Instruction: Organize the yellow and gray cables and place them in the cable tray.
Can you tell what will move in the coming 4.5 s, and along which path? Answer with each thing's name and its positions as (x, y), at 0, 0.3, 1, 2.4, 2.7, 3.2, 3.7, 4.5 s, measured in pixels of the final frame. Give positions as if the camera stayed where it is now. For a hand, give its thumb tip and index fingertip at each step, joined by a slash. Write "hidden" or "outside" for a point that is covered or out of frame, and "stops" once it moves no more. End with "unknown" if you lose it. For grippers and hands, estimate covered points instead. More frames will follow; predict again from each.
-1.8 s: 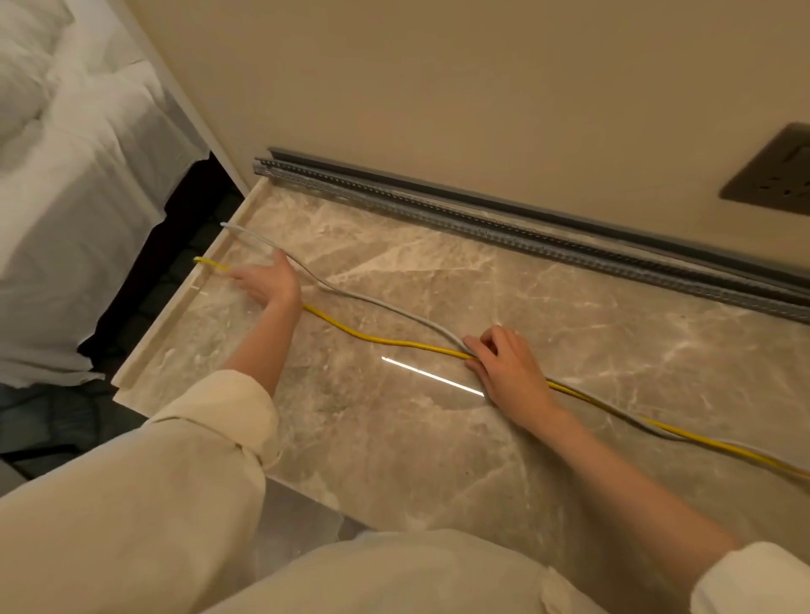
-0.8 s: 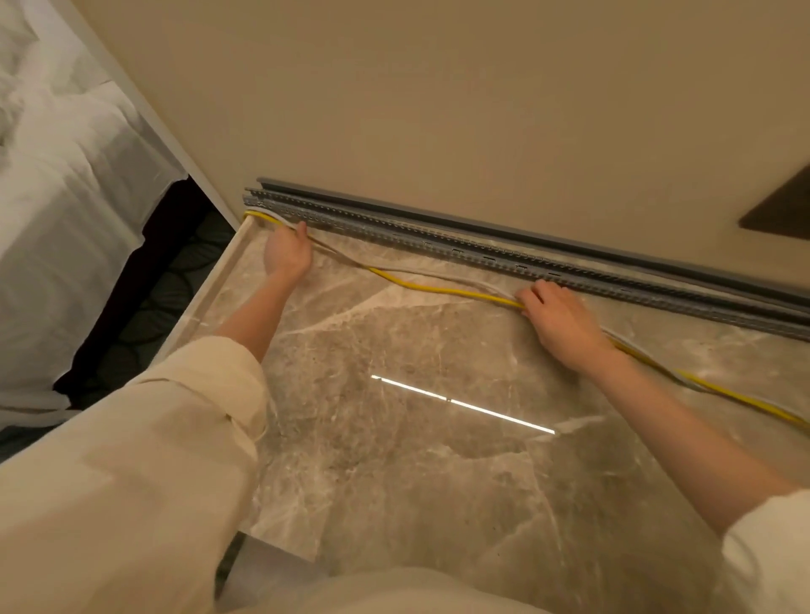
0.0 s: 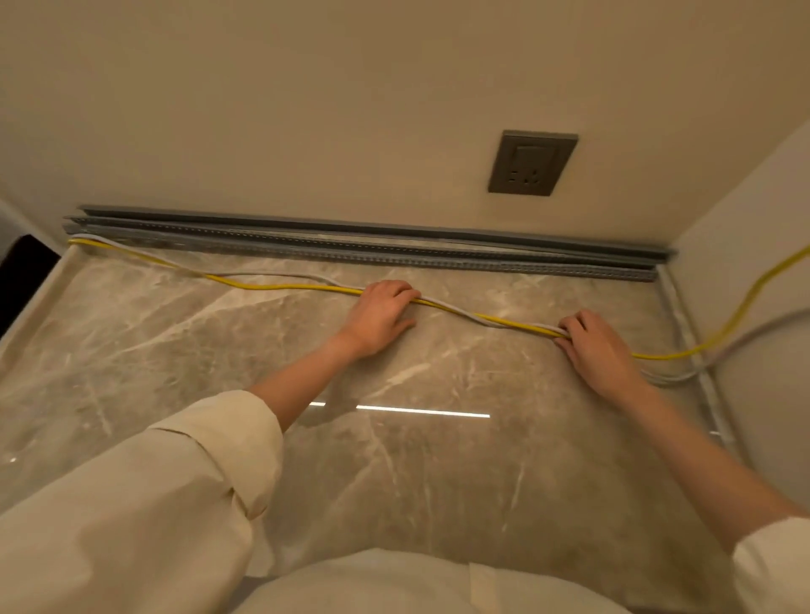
yellow and gray cables: (411, 300) (417, 301) (419, 227) (423, 252) (420, 254) (421, 256) (450, 259) (463, 259)
left hand: (414, 321)/(415, 293) (420, 301)/(418, 293) (424, 227)/(430, 222) (429, 252)/(419, 257) (423, 264)/(419, 263) (471, 266)/(475, 256) (523, 276)/(544, 254) (549, 263)/(549, 258)
right hand: (560, 342)/(568, 334) (572, 333)/(577, 333) (579, 255)/(576, 258) (570, 254)/(569, 255) (579, 263)/(563, 249) (569, 263)/(561, 249) (620, 308)/(620, 292) (642, 273)/(649, 272)

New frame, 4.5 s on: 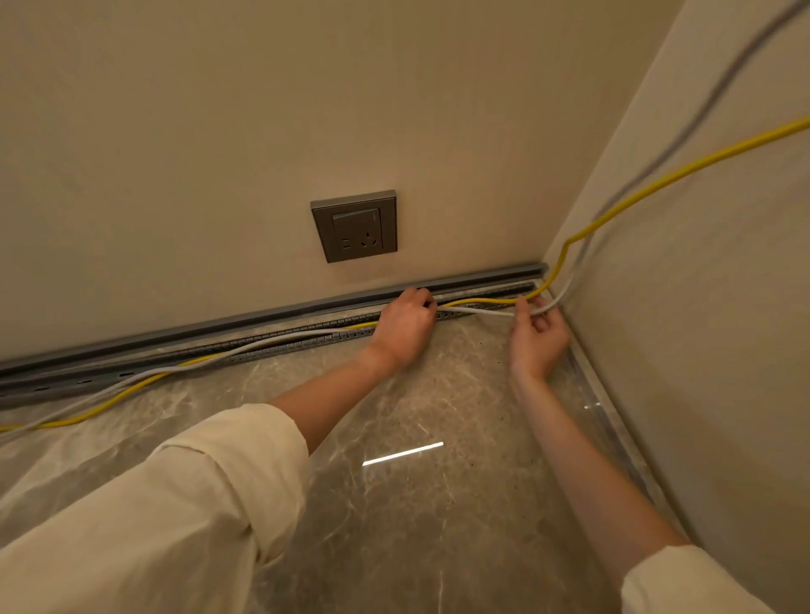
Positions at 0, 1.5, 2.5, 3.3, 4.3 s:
yellow and gray cables: (335, 330) (343, 334) (324, 354) (324, 354) (236, 376)
gray slotted cable tray: (259, 348) (275, 349) (265, 366) (264, 368) (176, 388)
left hand: (428, 311)/(429, 303) (417, 322)/(429, 304) (410, 345)/(418, 326) (408, 347)/(417, 323) (92, 435)/(92, 396)
right hand: (520, 301)/(527, 297) (535, 311)/(536, 300) (529, 314)/(531, 317) (501, 333)/(500, 334) (217, 424)/(197, 377)

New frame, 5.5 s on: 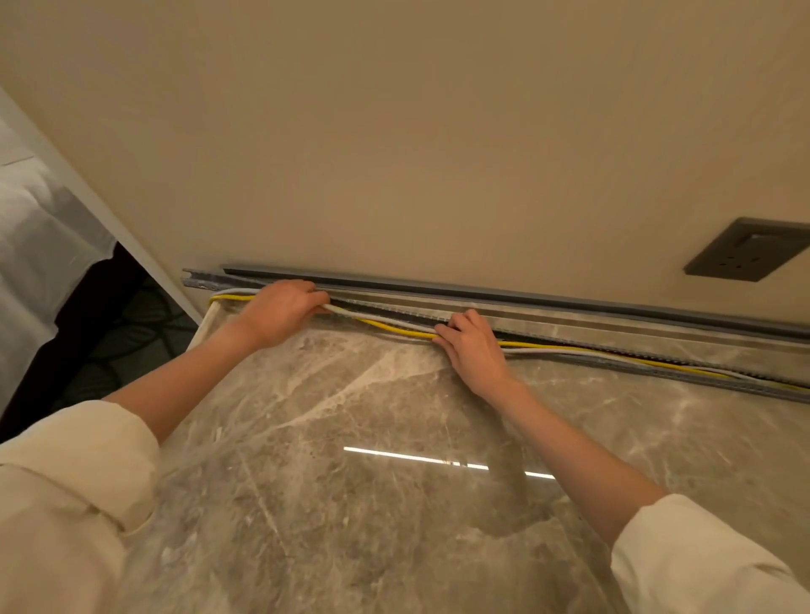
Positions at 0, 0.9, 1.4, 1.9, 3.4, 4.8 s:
yellow and gray cables: (532, 348) (537, 344) (538, 346) (516, 341) (493, 336) (452, 329)
left hand: (321, 307)/(319, 304) (329, 303)/(333, 297) (376, 327)/(387, 313) (392, 322)/(398, 319) (310, 303)/(314, 294) (193, 277)/(199, 272)
right hand: (438, 339)/(442, 332) (472, 344)/(450, 316) (480, 352)/(465, 330) (520, 355)/(515, 344) (407, 342)/(400, 314) (331, 309)/(306, 280)

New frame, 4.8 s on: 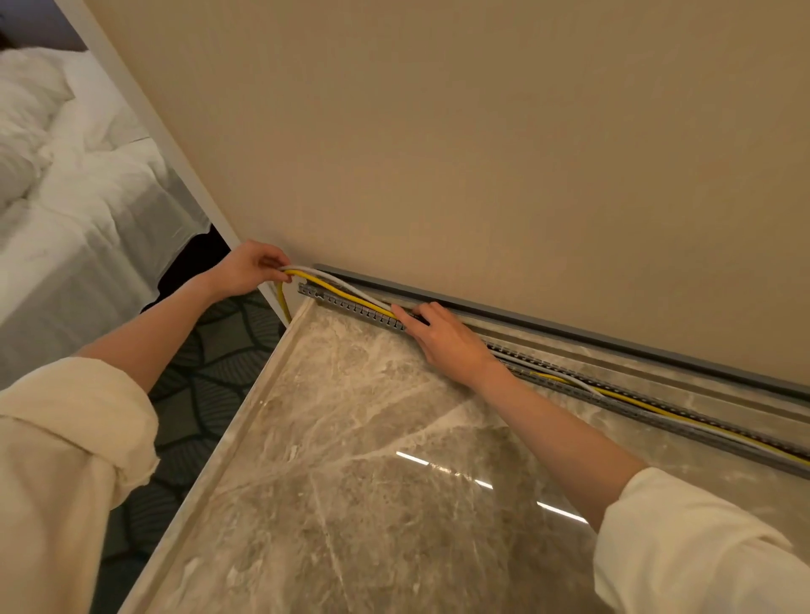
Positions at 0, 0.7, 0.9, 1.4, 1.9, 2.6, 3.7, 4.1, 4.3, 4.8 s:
yellow and gray cables: (557, 379) (554, 377) (552, 376) (570, 380) (668, 432) outside outside outside outside outside
gray slotted cable tray: (557, 382) (557, 382) (557, 382) (557, 382) (557, 382) (557, 382) (591, 379) (597, 385) (603, 390) (632, 402)
long gray tray cover: (570, 335) (570, 335) (570, 335) (570, 335) (570, 335) (570, 335) (570, 335) (570, 335) (570, 335) (580, 321)
left hand: (285, 280)/(291, 275) (295, 285)/(300, 282) (288, 274)/(299, 271) (363, 316)/(376, 308) (527, 380)/(546, 373) outside outside outside outside outside
right hand: (420, 333)/(397, 299) (413, 331)/(398, 303) (422, 340)/(403, 314) (465, 375)/(448, 333) (737, 518)/(727, 464) outside outside outside outside outside

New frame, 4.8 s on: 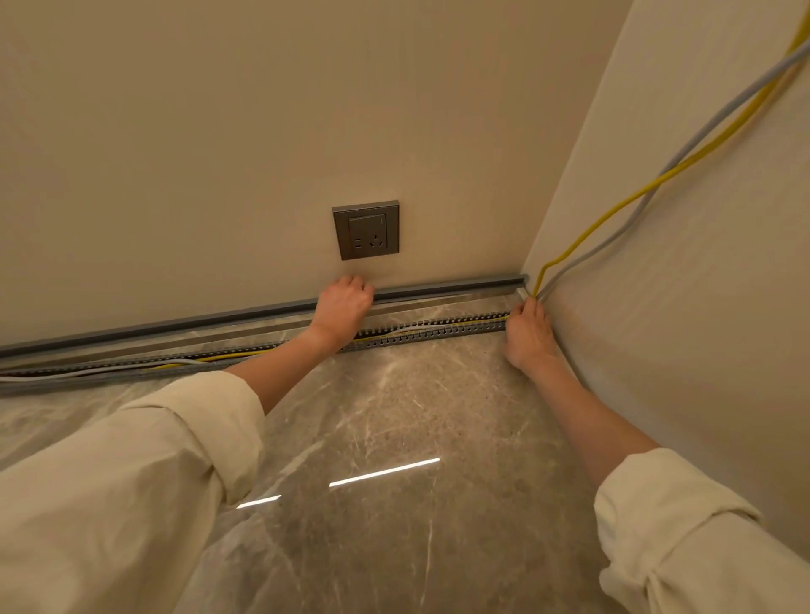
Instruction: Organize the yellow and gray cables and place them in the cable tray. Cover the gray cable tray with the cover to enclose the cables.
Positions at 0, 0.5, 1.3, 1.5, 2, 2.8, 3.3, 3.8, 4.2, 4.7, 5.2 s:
yellow and gray cables: (266, 352) (253, 350) (233, 359) stops
gray slotted cable tray: (266, 356) (263, 354) (242, 359) (242, 359) (260, 361) (283, 352) (273, 350) (268, 359) (262, 357) (262, 356) (273, 353)
long gray tray cover: (266, 311) (262, 320) (245, 324) (244, 341) (258, 346) (274, 339) (266, 328) (262, 331) (257, 331) (256, 318) (266, 325)
left hand: (349, 306)/(358, 299) (343, 303)/(356, 292) (349, 323)/(327, 313) (342, 337)/(320, 325) (423, 334)/(408, 322) (458, 325)/(454, 318) (464, 319)/(455, 314) (468, 320)/(449, 308) (469, 334)/(439, 301) (469, 296)/(456, 281) (485, 303)/(467, 303)
right hand: (514, 333)/(519, 305) (499, 333)/(502, 308) (496, 293)/(494, 299) (505, 300)/(508, 308) (503, 308)/(509, 314) (526, 299)/(517, 304) (545, 278)/(505, 275) (552, 278)/(506, 272) (548, 279)/(500, 272) (555, 282)/(511, 300) (561, 280)/(508, 273)

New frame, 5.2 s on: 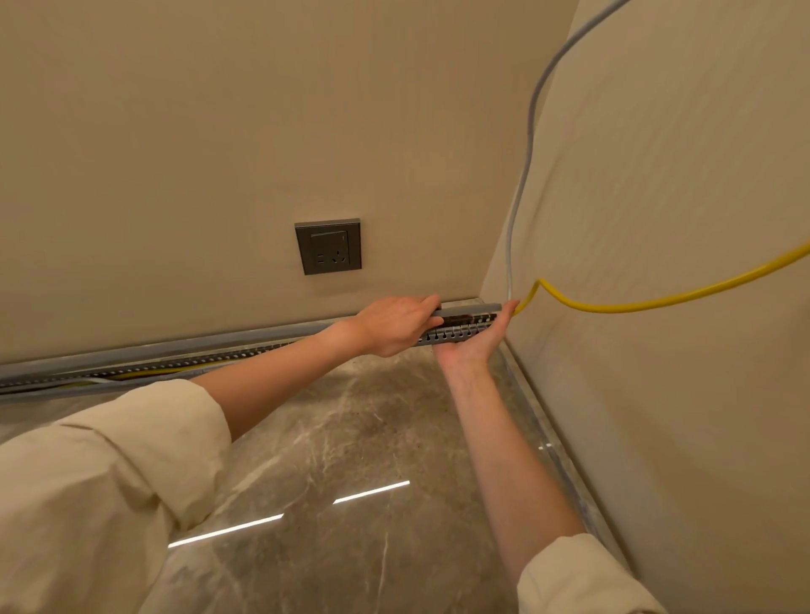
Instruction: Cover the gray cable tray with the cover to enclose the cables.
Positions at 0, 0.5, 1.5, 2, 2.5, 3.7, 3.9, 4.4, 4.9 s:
gray slotted cable tray: (228, 363) (225, 360) (225, 362) (224, 370) (219, 378) (217, 387) stops
long gray tray cover: (228, 341) (225, 342) (224, 343) (222, 354) (217, 365) (220, 369) (220, 370) (183, 379) (170, 378)
left hand: (440, 315)/(424, 316) (442, 328)/(436, 316) (436, 322)/(442, 306) (407, 347)/(402, 333) (399, 358)/(390, 346) (383, 365)/(375, 353) (376, 366)/(363, 356) (203, 403)/(198, 362) outside/(7, 377)
right hand: (509, 295)/(463, 289) (514, 296)/(472, 315) (494, 313)/(476, 313) (494, 333)/(479, 325) (486, 340)/(479, 338) (459, 354)/(474, 355) (440, 355)/(458, 351) (292, 371)/(302, 350) (107, 396)/(121, 352)

